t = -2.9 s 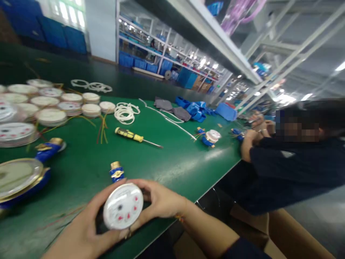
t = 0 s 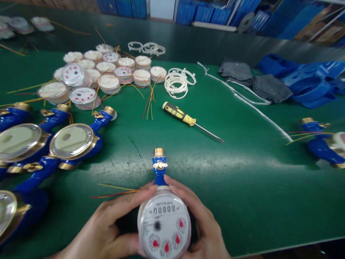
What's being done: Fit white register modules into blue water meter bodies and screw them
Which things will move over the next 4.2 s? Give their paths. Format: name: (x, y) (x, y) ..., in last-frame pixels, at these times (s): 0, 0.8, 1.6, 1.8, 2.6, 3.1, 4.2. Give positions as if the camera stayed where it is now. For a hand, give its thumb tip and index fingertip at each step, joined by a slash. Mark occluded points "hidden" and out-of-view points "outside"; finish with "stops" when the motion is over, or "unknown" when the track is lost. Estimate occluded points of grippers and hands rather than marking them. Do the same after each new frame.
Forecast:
blue water meter with white dial: (164, 224) (164, 221) (164, 216) (164, 216) (151, 219) (151, 215) (152, 212)
left hand: (153, 252)/(154, 191) (151, 246)/(154, 190) (152, 243)/(155, 185) (152, 242)/(157, 188) (141, 237)/(157, 187) (138, 227)/(155, 184) (137, 228)/(153, 185)
right hand: (155, 257)/(171, 189) (155, 258)/(170, 189) (154, 256)/(169, 186) (154, 255)/(170, 187) (137, 232)/(146, 202) (134, 229)/(139, 199) (137, 218)/(136, 196)

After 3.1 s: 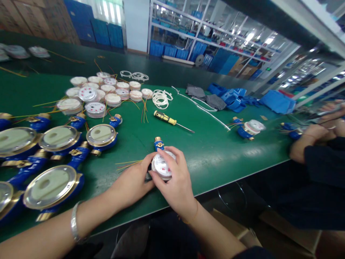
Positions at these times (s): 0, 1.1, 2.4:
blue water meter with white dial: (162, 165) (162, 164) (237, 127)
right hand: (155, 170)/(158, 150) (154, 168)/(155, 151) (234, 129)/(238, 119)

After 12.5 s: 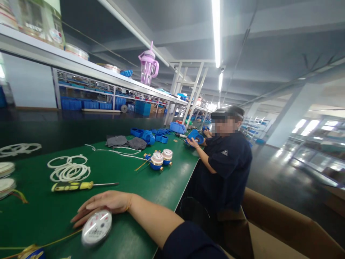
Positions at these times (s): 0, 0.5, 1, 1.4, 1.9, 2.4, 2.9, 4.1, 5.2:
blue water meter body with brass rim: (31, 254) (31, 254) outside outside hidden hidden hidden hidden hidden
white register module with wires: (97, 227) (105, 236) (118, 201) (121, 192) outside outside outside outside outside
right hand: (88, 212)/(79, 214) (99, 256)/(88, 234) (121, 197)/(119, 188) (134, 183)/(118, 175) outside outside outside outside outside

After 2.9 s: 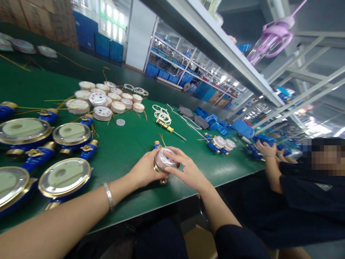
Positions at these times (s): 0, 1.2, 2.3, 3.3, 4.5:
blue water meter body with brass rim: (160, 164) (160, 164) (162, 163) (168, 164) (165, 163)
right hand: (167, 168)/(162, 151) (162, 167)/(169, 155) (160, 132)/(165, 114) (165, 127)/(162, 126) (175, 135)/(173, 134)

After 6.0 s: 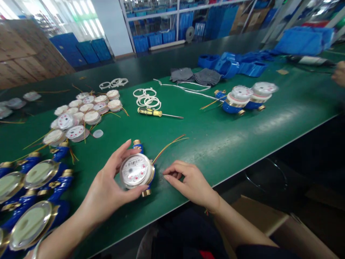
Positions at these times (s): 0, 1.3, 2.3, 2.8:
blue water meter body with brass rim: (141, 178) (143, 174) (148, 173) (148, 173)
left hand: (146, 181)/(130, 141) (146, 183)/(137, 150) stops
right hand: (166, 177)/(163, 176) (154, 148)/(142, 149) (170, 180)/(168, 168) (170, 180)/(168, 169)

